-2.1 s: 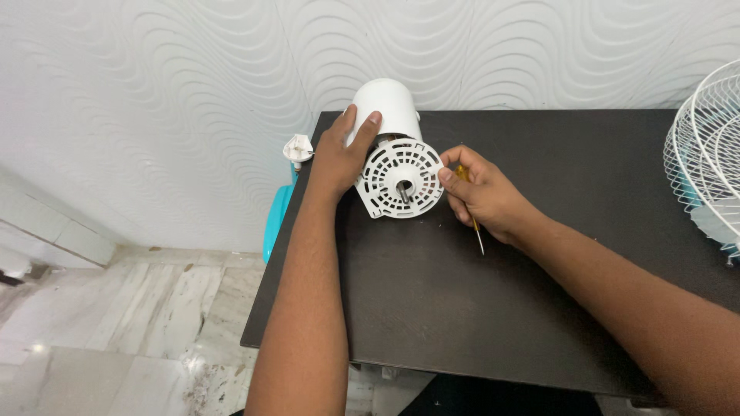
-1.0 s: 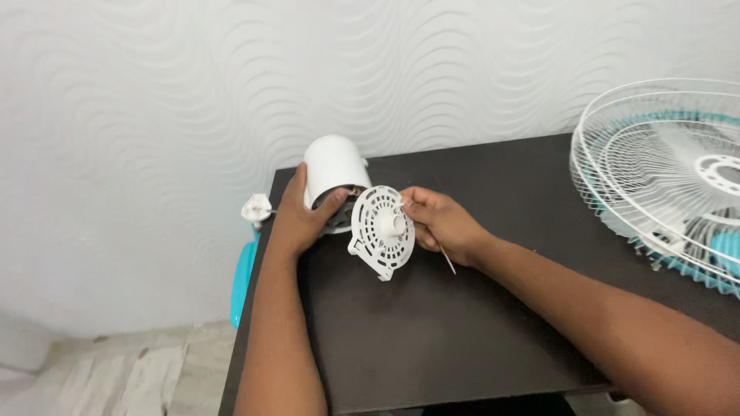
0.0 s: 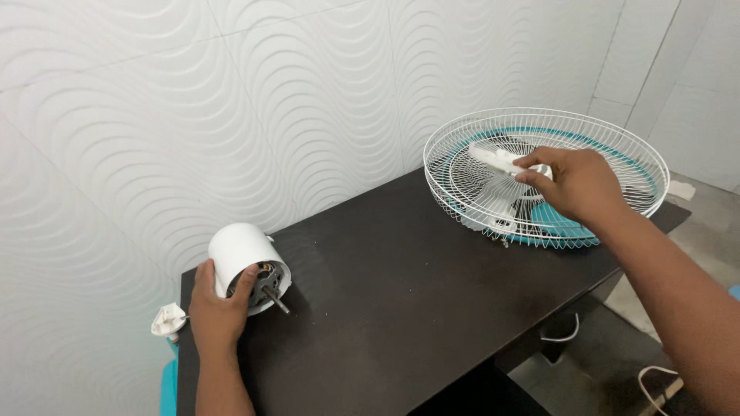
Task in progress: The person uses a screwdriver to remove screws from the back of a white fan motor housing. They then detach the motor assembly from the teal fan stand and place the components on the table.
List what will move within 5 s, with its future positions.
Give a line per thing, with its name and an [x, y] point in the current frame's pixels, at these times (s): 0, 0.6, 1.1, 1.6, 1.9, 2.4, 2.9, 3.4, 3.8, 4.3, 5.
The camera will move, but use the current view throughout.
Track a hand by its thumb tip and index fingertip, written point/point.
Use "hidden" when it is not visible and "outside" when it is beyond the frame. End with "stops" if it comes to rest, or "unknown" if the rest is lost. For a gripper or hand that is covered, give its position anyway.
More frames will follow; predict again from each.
white round vented cover plate: [506, 162] [475, 216] hidden hidden hidden hidden hidden hidden hidden hidden hidden
white cylindrical motor housing: [245, 257] [236, 259] [233, 264] [226, 261] [223, 258] [226, 260] [229, 262] [224, 281] [228, 282] [214, 287] [212, 300]
grey metal fan motor: [261, 284] [255, 286] [250, 288] [248, 292] [248, 286] [240, 288] [233, 294] [205, 319] [204, 319] [186, 323] [178, 343]
yellow-handled screwdriver: hidden hidden [332, 295] [279, 271] [283, 272] [288, 273] [294, 274] [326, 281] [312, 266] [318, 288] [305, 285]
left hand: [253, 267]/[207, 261] [239, 273]/[198, 263] [241, 273]/[198, 264] [238, 270]/[177, 272] [240, 268]/[212, 308] [259, 289]/[244, 304] [245, 312]/[197, 298] [201, 338]/[178, 317] [193, 335]/[178, 306] [183, 339]/[163, 321] [169, 347]/[161, 335]
right hand: [516, 180]/[519, 168] [314, 274]/[314, 251] [267, 255]/[284, 269] [259, 272]/[266, 242] [262, 269]/[264, 249] [268, 271]/[269, 248] [256, 274]/[267, 242] [276, 236]/[283, 245] [273, 228]/[276, 251] [259, 254]/[261, 259] [233, 248]/[250, 282]

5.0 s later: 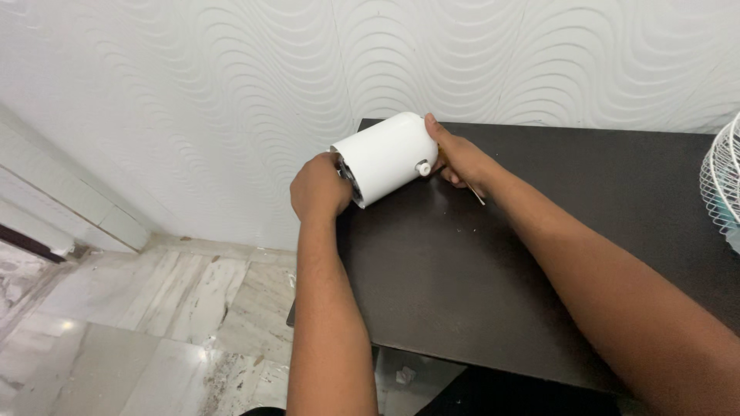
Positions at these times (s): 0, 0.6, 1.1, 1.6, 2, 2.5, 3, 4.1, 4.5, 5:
white cylindrical motor housing: [387, 157] [380, 159] [387, 154] [386, 153] [384, 152] [388, 153] [402, 137] outside outside outside
grey metal fan motor: [348, 178] [335, 171] [338, 169] [337, 166] [337, 166] [337, 167] [351, 165] [293, 154] [263, 48] outside
teal fan stand: [294, 225] [294, 225] [294, 225] [294, 225] [294, 225] [294, 225] [294, 225] [383, 210] [423, 211] [627, 276]
yellow-handled screwdriver: [474, 190] [460, 191] [463, 193] [452, 166] [452, 158] [448, 158] [461, 147] hidden hidden hidden
left hand: [341, 177]/[339, 164] [341, 173]/[337, 158] [334, 173]/[334, 154] [335, 168]/[335, 155] [336, 166]/[335, 157] [334, 169]/[334, 143] [336, 174]/[333, 150] [304, 160]/[301, 154] [281, 58]/[267, 34] outside
right hand: [431, 116]/[422, 160] [414, 125]/[411, 152] [421, 123]/[418, 138] [404, 175]/[422, 116] [406, 178]/[424, 112] [407, 166]/[429, 113] [431, 138]/[439, 109] outside outside outside

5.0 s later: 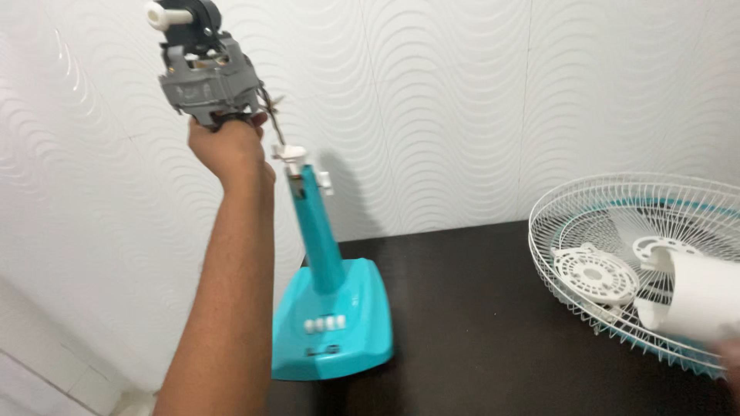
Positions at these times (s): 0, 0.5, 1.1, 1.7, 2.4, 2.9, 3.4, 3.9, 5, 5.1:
white cylindrical motor housing: [705, 298] [676, 297] stops
grey metal fan motor: [209, 81] [282, 145] [314, 270] [307, 291] [304, 315] [296, 319] [293, 339] [299, 345] [313, 353] [316, 340]
teal fan stand: [328, 283] [365, 250] [340, 276] [336, 290] [348, 261] [352, 238] [340, 227] [357, 225] [365, 233] [365, 233]
yellow-handled screwdriver: hidden [509, 373] [457, 363] hidden hidden hidden hidden hidden [476, 316] [464, 317]
left hand: [238, 118]/[227, 95] [303, 176]/[298, 160] [326, 293]/[323, 269] [329, 304]/[331, 285] [304, 337]/[305, 313] [291, 342]/[285, 311] [284, 360]/[279, 328] [271, 363]/[274, 327] [302, 365]/[298, 325] [317, 348]/[311, 315]
right hand: [612, 341]/[620, 331] [478, 360]/[486, 336] [423, 346]/[428, 345] [332, 371]/[380, 306] [358, 331]/[391, 273] [374, 303]/[394, 246] [371, 274]/[387, 223] [402, 252]/[402, 209] [497, 284]/[486, 291] [490, 284]/[476, 300]

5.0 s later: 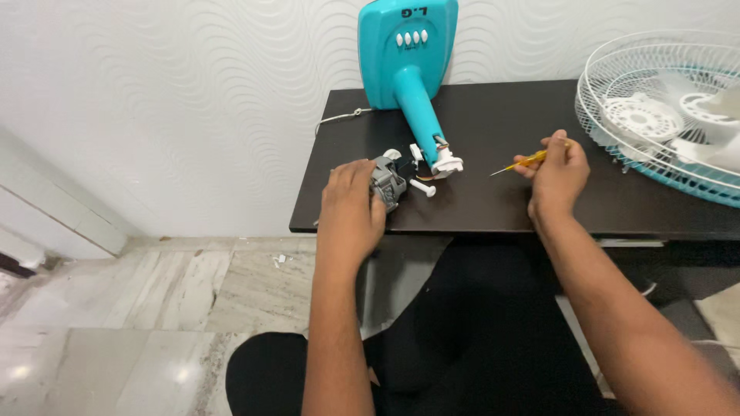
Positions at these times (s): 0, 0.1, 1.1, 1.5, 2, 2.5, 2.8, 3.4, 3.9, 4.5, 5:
yellow-handled screwdriver: [530, 161] [522, 159] [468, 167] [466, 165] [467, 169] [468, 167] [468, 168] [464, 168] stops
left hand: [377, 194]/[374, 154] [391, 179]/[385, 146] [411, 149]/[391, 152] [415, 147]/[392, 152] [408, 145]/[389, 149] [406, 122]/[391, 143] [401, 126]/[391, 141] [395, 133]/[395, 138] [396, 129]/[390, 141] [400, 130]/[402, 130] [400, 133]/[399, 137]
right hand: [562, 126]/[543, 136] [560, 123]/[535, 144] [466, 167]/[462, 166] [470, 160]/[467, 172] [468, 162]/[466, 174] [470, 162]/[466, 173] [470, 164]/[467, 173] [467, 166]/[463, 173] [465, 164]/[461, 172] [468, 159]/[464, 174] [462, 164]/[464, 170]

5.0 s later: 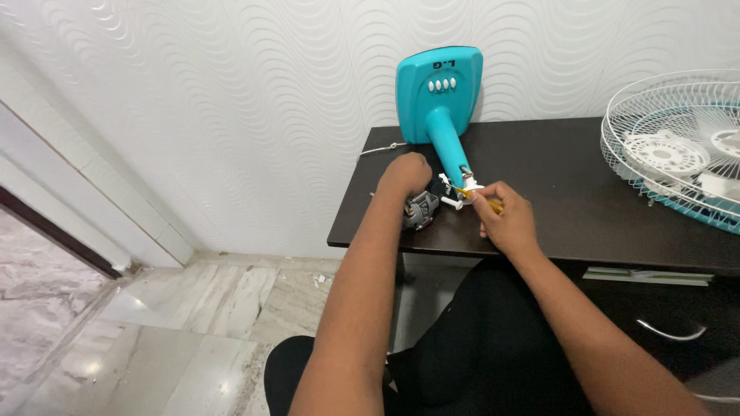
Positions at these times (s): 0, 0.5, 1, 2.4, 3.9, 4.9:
yellow-handled screwdriver: [473, 196] [477, 199] [474, 197] [480, 198] [494, 197] [498, 201]
left hand: [424, 166]/[423, 170] [430, 174]/[429, 177] [436, 174]/[427, 175] [431, 159]/[435, 167] [457, 170]/[450, 174] [465, 172]/[447, 176]
right hand: [473, 194]/[475, 199] [471, 198]/[476, 195] [470, 197]/[475, 201] [480, 191]/[482, 198] [495, 186]/[484, 188] [492, 193]/[479, 192]

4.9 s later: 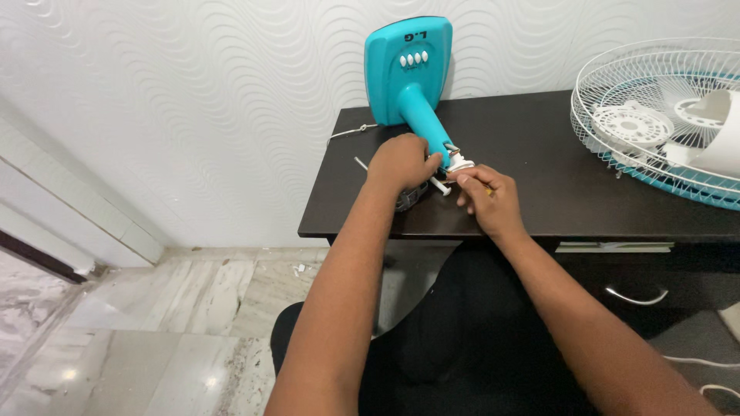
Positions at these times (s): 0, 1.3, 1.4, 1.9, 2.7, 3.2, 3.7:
yellow-handled screwdriver: [472, 185] [466, 183] [466, 183] [470, 180] [488, 171] [473, 182] hidden
left hand: [439, 156]/[421, 161] [427, 152]/[421, 154] stops
right hand: [466, 177]/[453, 177] [464, 174]/[458, 174] [460, 180]/[456, 175] [465, 168]/[459, 176] [476, 169]/[477, 157] [450, 193]/[476, 160] [433, 185]/[445, 168]

